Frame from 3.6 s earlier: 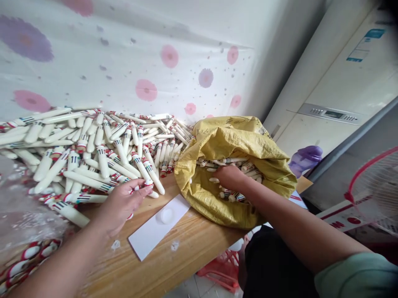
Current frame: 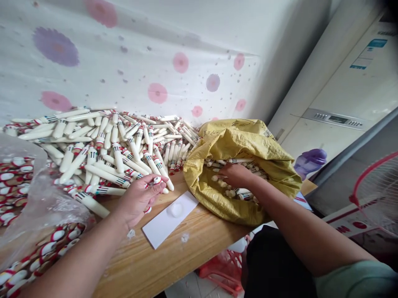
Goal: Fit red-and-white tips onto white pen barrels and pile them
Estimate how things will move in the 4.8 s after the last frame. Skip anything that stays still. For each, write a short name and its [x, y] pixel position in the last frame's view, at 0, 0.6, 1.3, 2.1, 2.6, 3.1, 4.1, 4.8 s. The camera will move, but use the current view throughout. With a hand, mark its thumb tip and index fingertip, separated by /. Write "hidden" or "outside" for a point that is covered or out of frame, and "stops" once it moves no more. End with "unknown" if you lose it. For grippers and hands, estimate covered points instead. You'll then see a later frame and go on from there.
white pen barrel: hidden [192, 190] [198, 185] [194, 193] [191, 186] hidden hidden hidden
white pen barrel: hidden hidden hidden hidden hidden hidden [187, 202] [194, 189]
handful of red-and-white tips: [154, 184] [161, 186] [170, 197] [174, 203] [168, 198] [148, 181] [155, 184] [163, 191]
left hand: [169, 183]/[166, 182] [172, 185]/[173, 185] [173, 198]/[164, 206] [178, 204]/[168, 210] [171, 199]/[164, 203] [161, 176]/[154, 177] [169, 184]/[167, 185] [173, 193]/[169, 196]

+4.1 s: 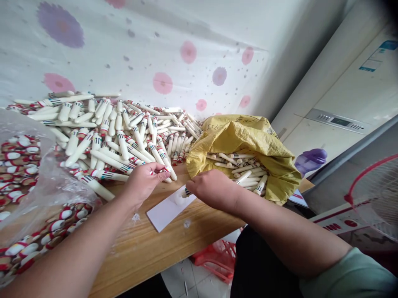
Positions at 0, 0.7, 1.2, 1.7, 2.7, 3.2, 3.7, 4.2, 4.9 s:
white pen barrel: [190, 190] [197, 178] [197, 178] [190, 185] hidden hidden hidden hidden hidden
white pen barrel: hidden hidden hidden hidden hidden hidden [192, 179] [208, 164] [200, 172]
handful of red-and-white tips: [159, 171] [167, 179] [173, 182] [172, 186] [148, 179] [154, 180] [162, 176] [165, 176] [161, 172]
left hand: [173, 171]/[171, 173] [177, 181]/[173, 184] [180, 185]/[176, 187] [180, 190]/[173, 194] [154, 161]/[149, 166] [169, 168]/[168, 169] [176, 175]/[174, 171] [176, 175]/[173, 174] [175, 174]/[173, 166]
right hand: [195, 188]/[194, 192] [194, 184]/[192, 179] [195, 184]/[195, 180] [189, 189]/[194, 187] [176, 127]/[170, 129] [224, 167]/[222, 168] [187, 179]/[191, 177] [211, 153]/[215, 154] [197, 168]/[202, 165]

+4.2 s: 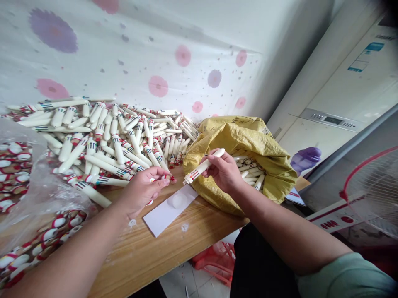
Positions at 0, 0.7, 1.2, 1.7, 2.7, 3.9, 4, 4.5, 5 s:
white pen barrel: [205, 166] [197, 174] [201, 164] [199, 167] [175, 119] hidden hidden hidden hidden
white pen barrel: hidden hidden hidden hidden hidden [189, 180] [185, 191] [190, 186] [196, 180]
handful of red-and-white tips: [162, 180] [158, 175] [166, 181] [167, 182] [145, 179] [157, 175] [159, 174] [162, 177] [167, 181]
left hand: [173, 178]/[170, 177] [172, 177]/[170, 169] [179, 184]/[173, 184] [179, 185]/[172, 187] [161, 175]/[156, 177] [169, 175]/[169, 173] [170, 174]/[170, 175] [173, 176]/[170, 182] [172, 175]/[167, 190]
right hand: [207, 155]/[211, 156] [194, 170]/[199, 167] [206, 157]/[214, 155] [205, 159]/[212, 157] [171, 110]/[177, 112] [194, 183]/[184, 174] [190, 186]/[186, 187] [183, 194]/[190, 199] [200, 185]/[194, 179]

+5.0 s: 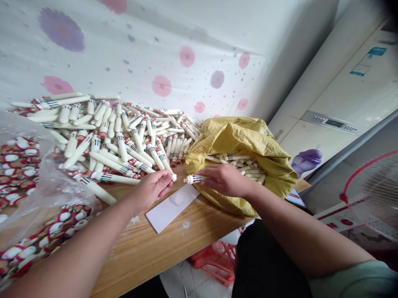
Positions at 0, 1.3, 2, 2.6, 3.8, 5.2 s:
white pen barrel: [198, 179] [137, 105] hidden hidden hidden hidden
white pen barrel: hidden hidden hidden [226, 158] [207, 165] [106, 105]
handful of red-and-white tips: [170, 179] [132, 175] [151, 175] [161, 176] [176, 177] hidden
left hand: [176, 173]/[170, 188] [131, 153]/[132, 159] [152, 164]/[155, 164] [167, 169]/[170, 168] [181, 179]/[172, 179] unknown
right hand: [202, 183]/[196, 177] [154, 112]/[155, 103] [171, 167]/[173, 162] [216, 154]/[222, 158] [214, 154]/[216, 159] [181, 89]/[173, 83]

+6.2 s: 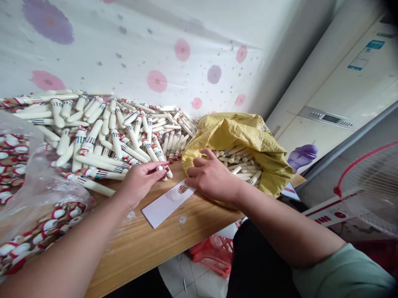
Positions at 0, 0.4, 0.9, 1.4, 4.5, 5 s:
white pen barrel: [188, 184] [184, 191] [196, 169] [193, 178] hidden hidden
white pen barrel: hidden hidden hidden hidden [227, 174] [230, 153]
handful of red-and-white tips: [162, 169] [160, 169] [170, 179] [173, 186] hidden hidden
handful of red-and-white tips: hidden hidden hidden hidden [67, 152] [147, 177]
left hand: [169, 169]/[169, 163] [169, 170]/[166, 176] [175, 183]/[166, 190] [176, 189]/[166, 196] [123, 141]/[114, 137] [152, 174]/[151, 177]
right hand: [187, 182]/[193, 185] [186, 184]/[190, 189] [202, 172]/[195, 168] [199, 180]/[193, 178] [228, 176]/[227, 173] [233, 162]/[223, 153]

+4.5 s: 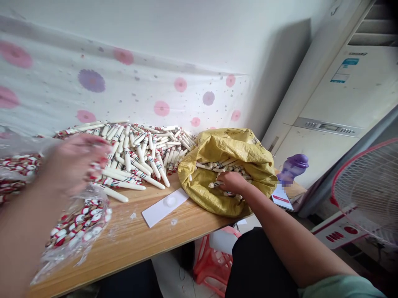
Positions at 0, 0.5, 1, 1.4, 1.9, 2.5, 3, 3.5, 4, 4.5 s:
white pen barrel: [219, 184] [216, 164] [203, 164] [191, 174] [178, 185] [182, 173] [177, 179] [169, 186] [180, 177] [169, 172]
handful of red-and-white tips: [96, 166] [150, 186] [143, 184] [143, 186] [143, 186] [154, 193] [156, 195] [153, 195] [150, 195] [143, 190]
left hand: [130, 157]/[126, 155] [153, 183]/[153, 185] [147, 185]/[149, 176] [151, 181]/[149, 175] [150, 180]/[151, 174] [165, 190]/[158, 199] [166, 196]/[160, 198] unknown
right hand: [219, 185]/[220, 183] [218, 172]/[210, 164] [198, 170]/[200, 160] [185, 175]/[186, 177] [173, 187]/[177, 190] [183, 167]/[186, 172] [171, 175]/[175, 178] [161, 187]/[166, 190] [182, 176]/[184, 177] [170, 167]/[170, 169]

